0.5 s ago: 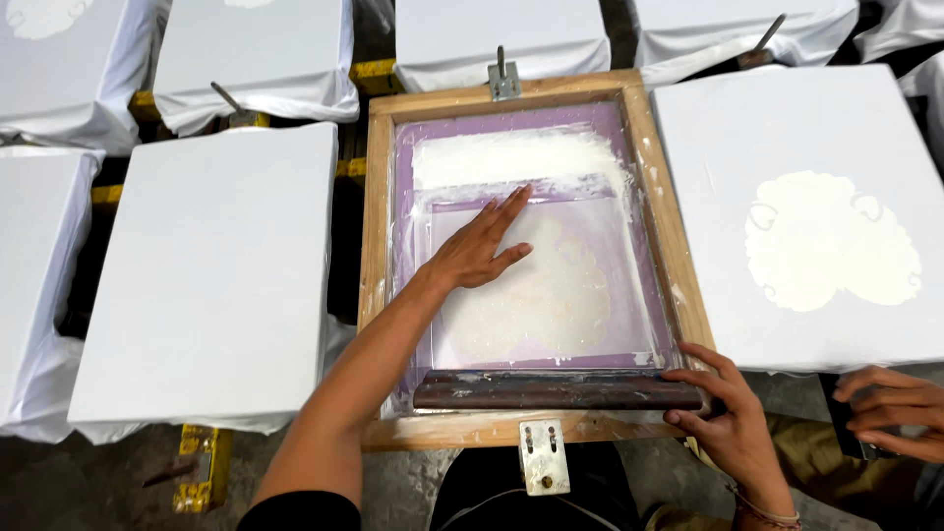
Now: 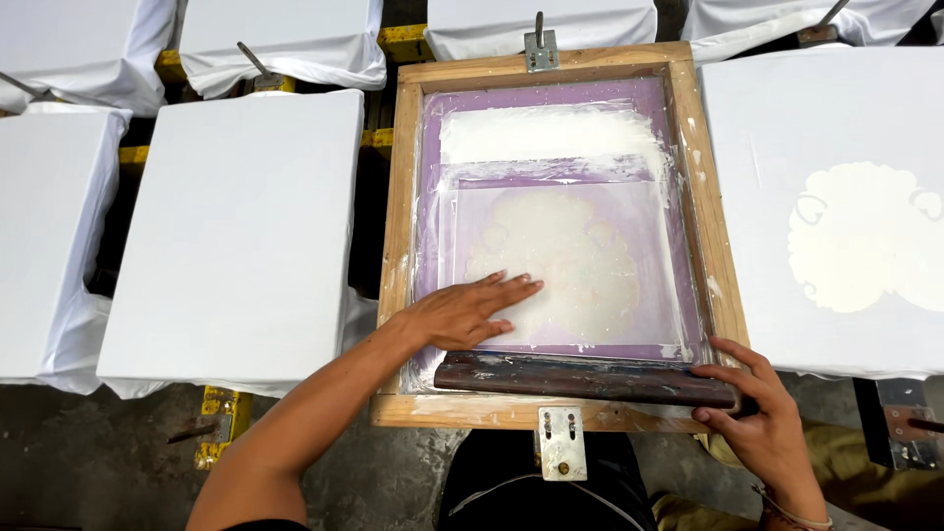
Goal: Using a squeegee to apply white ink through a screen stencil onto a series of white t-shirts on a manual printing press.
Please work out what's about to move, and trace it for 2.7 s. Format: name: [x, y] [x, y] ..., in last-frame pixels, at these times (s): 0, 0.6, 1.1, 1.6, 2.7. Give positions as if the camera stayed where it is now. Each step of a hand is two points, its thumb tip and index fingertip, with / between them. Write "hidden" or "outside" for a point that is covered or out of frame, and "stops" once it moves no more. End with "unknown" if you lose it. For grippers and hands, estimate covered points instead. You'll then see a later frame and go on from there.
left hand: [514, 325]/[541, 285] [482, 299]/[497, 252] [503, 330]/[530, 283] [545, 330]/[577, 286] [530, 276]/[523, 201]

